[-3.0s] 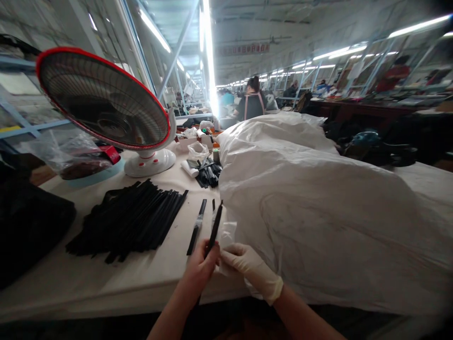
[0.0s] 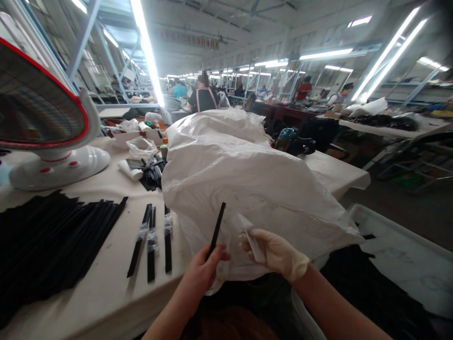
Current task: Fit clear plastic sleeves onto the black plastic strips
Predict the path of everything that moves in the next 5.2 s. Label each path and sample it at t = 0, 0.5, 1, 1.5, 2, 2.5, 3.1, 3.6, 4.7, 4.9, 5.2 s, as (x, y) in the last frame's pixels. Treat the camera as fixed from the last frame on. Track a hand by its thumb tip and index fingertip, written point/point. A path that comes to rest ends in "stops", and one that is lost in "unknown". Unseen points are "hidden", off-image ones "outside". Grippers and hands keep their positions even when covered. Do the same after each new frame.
black plastic strip: (214, 238) (206, 234) (190, 222) (184, 247) (179, 277) (177, 284) (180, 278) (190, 266) (146, 241) (135, 241) (135, 241)
bunch of clear plastic sleeves: (253, 241) (218, 254) (215, 259) (214, 264) (215, 260) (218, 256) (218, 260) (211, 269) (201, 267) (201, 266) (196, 267)
left hand: (225, 246)/(226, 248) (223, 242)/(217, 240) (201, 224)/(203, 226) (194, 254)/(198, 262) (173, 292)/(181, 281) (170, 302)/(179, 288) (172, 291)/(179, 282) (179, 286)/(183, 264) (150, 243)/(150, 236) (168, 242)/(168, 237) (171, 249)/(174, 259)
right hand: (248, 231)/(242, 236) (246, 297)/(225, 261) (209, 256)/(197, 264) (208, 247)/(210, 252) (211, 236)/(215, 246) (213, 238)/(213, 242) (215, 241)/(222, 248) (192, 260)/(189, 255) (201, 234)/(194, 239) (201, 230)/(194, 238) (184, 245)/(186, 255)

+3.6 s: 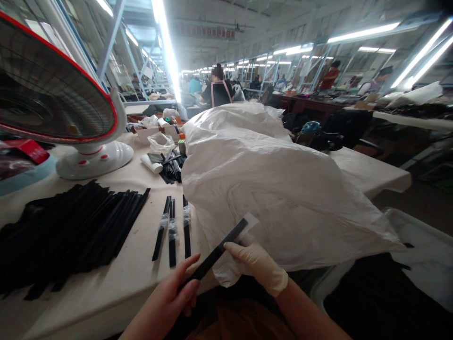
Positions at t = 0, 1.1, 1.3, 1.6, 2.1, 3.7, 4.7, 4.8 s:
black plastic strip: (215, 255) (171, 229) (163, 227) (163, 227) (163, 227) (163, 227) hidden hidden
bunch of clear plastic sleeves: (232, 261) (222, 258) (222, 256) (218, 257) hidden (225, 262) (218, 257) (222, 264)
bunch of black plastic strips: hidden hidden hidden hidden (127, 214) (181, 244) (146, 255) (161, 237)
black plastic strip: hidden hidden hidden hidden hidden (206, 248) (163, 234) (170, 224)
left hand: (202, 272)/(203, 253) (173, 231)/(172, 224) (190, 231)/(190, 227) (194, 238)/(195, 247) (132, 223)/(127, 220) (191, 261)/(190, 264) (166, 248)/(164, 248) (170, 232)/(170, 226)
right hand: (214, 250)/(210, 245) (223, 226)/(215, 230) (222, 223)/(215, 230) (207, 236)/(208, 245) unknown

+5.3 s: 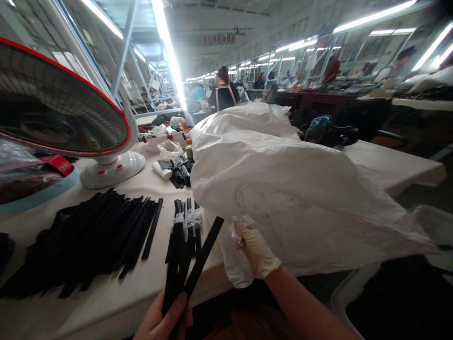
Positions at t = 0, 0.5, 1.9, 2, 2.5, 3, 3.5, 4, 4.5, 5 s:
bunch of black plastic strips: (177, 274) hidden (198, 270) (183, 264) (197, 262) (211, 260) (208, 274) (202, 275) (198, 264) (206, 270)
black plastic strip: (202, 260) hidden (217, 261) (199, 252) (179, 220) stops
black plastic strip: hidden hidden hidden hidden hidden (222, 262) (222, 280) (216, 277) (221, 256) (226, 261)
clear plastic sleeve: hidden hidden hidden hidden (283, 223) (262, 238) (246, 236) (239, 240) (229, 245) (226, 261)
right hand: (235, 218)/(240, 232) (228, 228)/(230, 240) (212, 251)/(203, 279) (227, 247)/(215, 260) (283, 221)/(284, 219) (262, 237)/(262, 243) (241, 233)/(242, 241) (232, 243)/(236, 252) (211, 270)/(204, 272) (235, 239)/(219, 252)

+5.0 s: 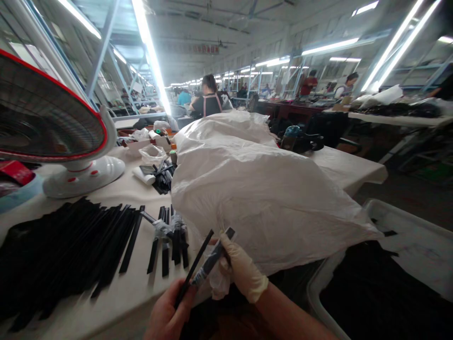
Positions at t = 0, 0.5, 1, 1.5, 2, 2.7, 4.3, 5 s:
bunch of black plastic strips: (190, 274) (191, 273) (146, 263) (186, 261) (204, 268) (212, 272) (195, 255) (151, 236)
black plastic strip: (210, 263) (209, 259) (154, 239) hidden hidden hidden hidden hidden
clear plastic sleeve: (210, 263) (204, 272) (154, 241) hidden hidden hidden hidden hidden
clear plastic sleeve: hidden hidden (224, 243) (227, 232) (229, 225) (230, 228) (195, 257) (156, 234)
left hand: (200, 281)/(198, 293) (198, 281)/(199, 286) (158, 248)/(159, 250) (180, 273)/(189, 269) (200, 281)/(211, 291) (210, 288)/(220, 299) (187, 276)/(194, 289) (157, 231)/(156, 232)
right hand: (218, 240)/(203, 255) (224, 229)/(216, 243) (226, 231)/(220, 232) (224, 222)/(226, 228) (220, 225)/(221, 230) (225, 223)/(222, 232) (189, 249)/(175, 254) (169, 240)/(170, 233)

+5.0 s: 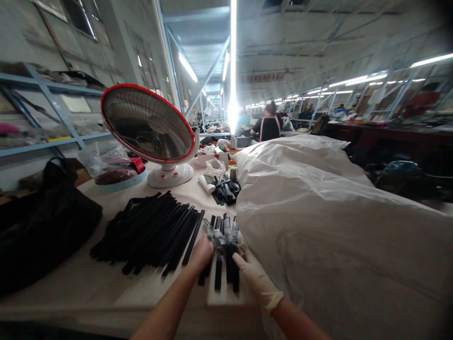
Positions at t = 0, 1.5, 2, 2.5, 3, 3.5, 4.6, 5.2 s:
bunch of black plastic strips: hidden hidden hidden (234, 266) (269, 303) (255, 288) (205, 239) (247, 274)
black plastic strip: hidden hidden hidden (255, 277) (304, 334) (286, 304) (228, 247) (228, 247)
clear plastic sleeve: hidden hidden hidden (299, 300) (325, 310) (280, 296) (227, 237) (227, 237)
right hand: (233, 251)/(231, 243) (291, 283)/(282, 271) (374, 302)/(367, 305) (306, 287)/(306, 303) (334, 292)/(330, 307) (279, 312)/(270, 321) (346, 282)/(343, 282) (328, 315)/(316, 309)

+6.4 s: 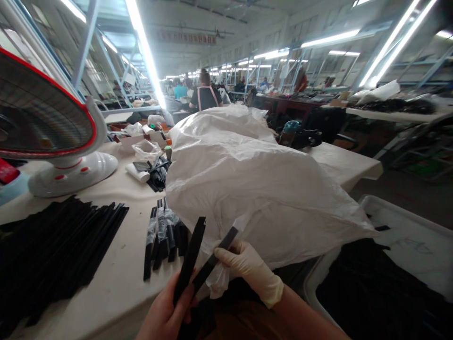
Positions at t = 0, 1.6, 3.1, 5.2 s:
bunch of black plastic strips: (189, 264) (139, 244) (207, 265) hidden
black plastic strip: (213, 262) hidden (139, 240) (139, 240)
clear plastic sleeve: (230, 237) hidden (139, 233) (139, 233)
clear plastic sleeve: hidden hidden (236, 233) (275, 299)
left hand: (195, 277)/(195, 267) (153, 246)/(152, 243) (213, 277)/(213, 293) unknown
right hand: (209, 256)/(207, 258) (241, 239)/(244, 252) (231, 231)/(230, 246) (288, 291)/(290, 313)

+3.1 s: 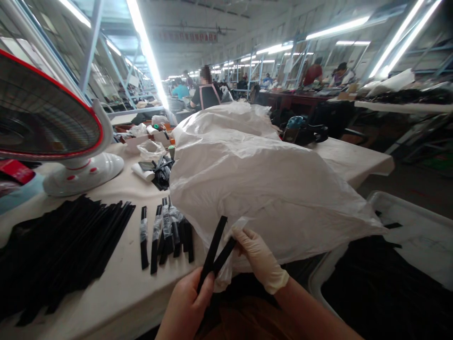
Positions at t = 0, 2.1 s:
clear plastic sleeve: (238, 230) (279, 294)
right hand: (233, 227)/(233, 242) (292, 287)/(294, 309)

